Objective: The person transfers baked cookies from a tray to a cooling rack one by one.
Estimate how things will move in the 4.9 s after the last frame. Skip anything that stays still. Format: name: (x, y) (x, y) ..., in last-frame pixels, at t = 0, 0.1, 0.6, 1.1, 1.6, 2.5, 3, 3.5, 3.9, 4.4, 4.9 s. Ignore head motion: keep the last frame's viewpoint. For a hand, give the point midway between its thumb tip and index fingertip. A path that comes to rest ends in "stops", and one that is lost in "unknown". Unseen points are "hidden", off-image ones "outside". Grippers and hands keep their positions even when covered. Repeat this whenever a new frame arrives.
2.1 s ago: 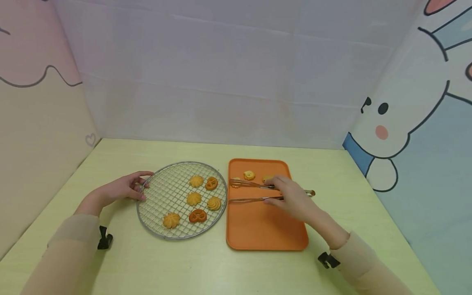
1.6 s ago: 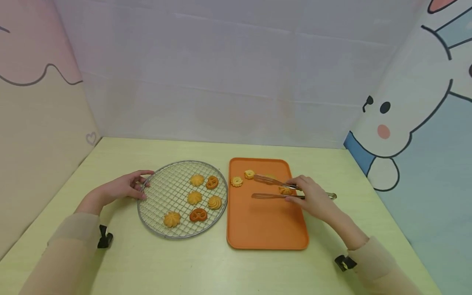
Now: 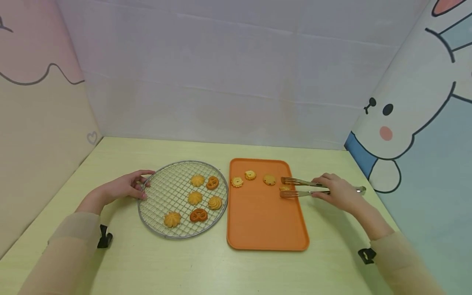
metal tongs: (322, 188) (321, 188) (319, 189) (314, 192) (311, 194) (309, 194) (301, 193) (296, 194) (294, 194) (294, 192) (290, 184)
ridged golden star cookie: (285, 190) (285, 190) (285, 190) (281, 190) (277, 191) (275, 191) (268, 190) (264, 191) (263, 191) (263, 191) (257, 182)
right hand: (311, 190) (311, 189) (309, 191) (305, 193) (302, 195) (300, 194) (293, 195) (288, 195) (287, 195) (287, 192) (282, 186)

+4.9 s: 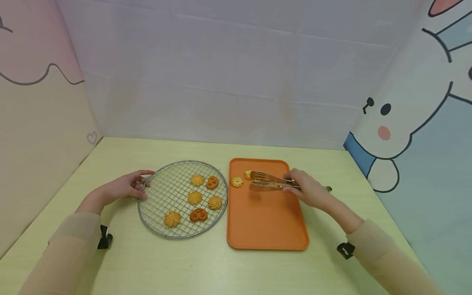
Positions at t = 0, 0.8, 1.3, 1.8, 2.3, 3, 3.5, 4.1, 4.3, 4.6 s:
metal tongs: (289, 184) (271, 168) (247, 161) (220, 165) (201, 177) (198, 184) (199, 184) (217, 169) (228, 164) (243, 160)
ridged golden star cookie: (257, 181) (238, 166) (212, 161) (185, 166) (171, 183) (170, 192) stops
right hand: (281, 186) (264, 170) (240, 163) (214, 166) (195, 180) (191, 186) (193, 185) (210, 170) (221, 165) (236, 162)

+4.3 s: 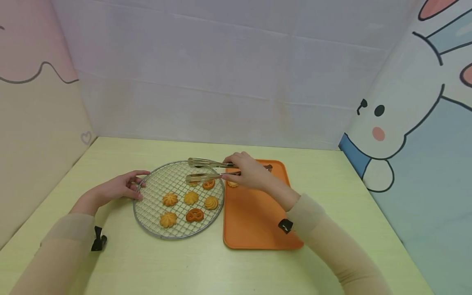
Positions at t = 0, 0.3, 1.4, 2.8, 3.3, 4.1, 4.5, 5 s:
metal tongs: (229, 170) (244, 166) (292, 175) (296, 183) (295, 182) (292, 177) (287, 171) (274, 163)
flat scalloped golden cookie: (266, 182) (266, 182) (266, 182) (266, 179) (265, 178) (261, 173) (255, 166) (239, 159)
right hand: (221, 171) (236, 167) (284, 176) (288, 183) (288, 183) (283, 178) (279, 172) (266, 164)

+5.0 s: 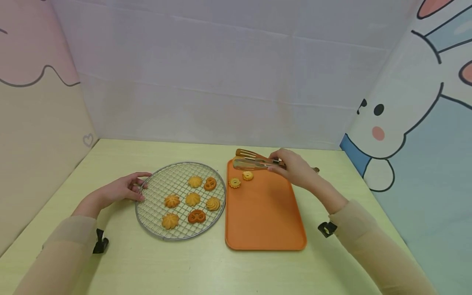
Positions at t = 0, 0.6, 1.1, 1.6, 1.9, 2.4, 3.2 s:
metal tongs: (275, 164) (250, 160) (229, 163) (211, 168) (207, 169) (204, 173) hidden
flat scalloped golden cookie: (240, 160) (214, 158) (194, 162) (178, 168) (176, 170) (175, 176) hidden
right hand: (267, 165) (242, 161) (222, 164) (204, 169) (200, 170) (198, 174) unknown

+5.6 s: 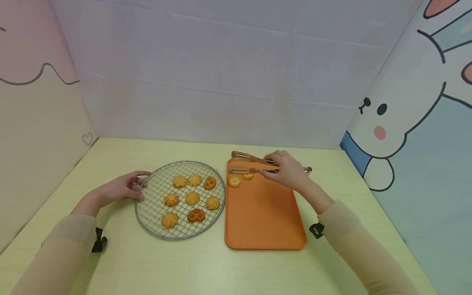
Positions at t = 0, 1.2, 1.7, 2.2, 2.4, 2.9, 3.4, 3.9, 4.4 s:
metal tongs: (270, 166) (278, 174) (277, 174) (277, 175) (277, 175) (277, 173) (272, 168) (262, 164) (245, 160)
small pale ring cookie: (248, 175) (248, 175) (248, 175) (247, 173) (247, 173) (247, 171) (241, 168) (229, 163) (213, 159)
right hand: (260, 166) (269, 175) (268, 175) (268, 175) (268, 175) (268, 174) (263, 171) (252, 165) (237, 160)

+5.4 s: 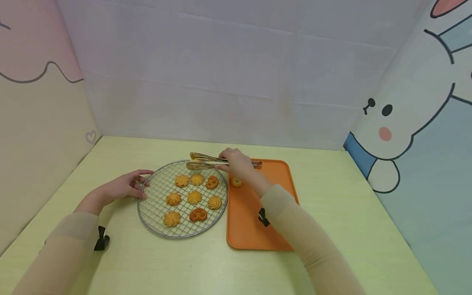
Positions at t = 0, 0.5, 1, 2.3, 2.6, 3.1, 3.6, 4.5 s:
metal tongs: (223, 163) (224, 166) (225, 166) (250, 159) (258, 164) (265, 171) (266, 174) (266, 176)
right hand: (216, 164) (216, 166) (217, 166) (241, 159) (249, 164) (257, 171) (258, 176) (259, 177)

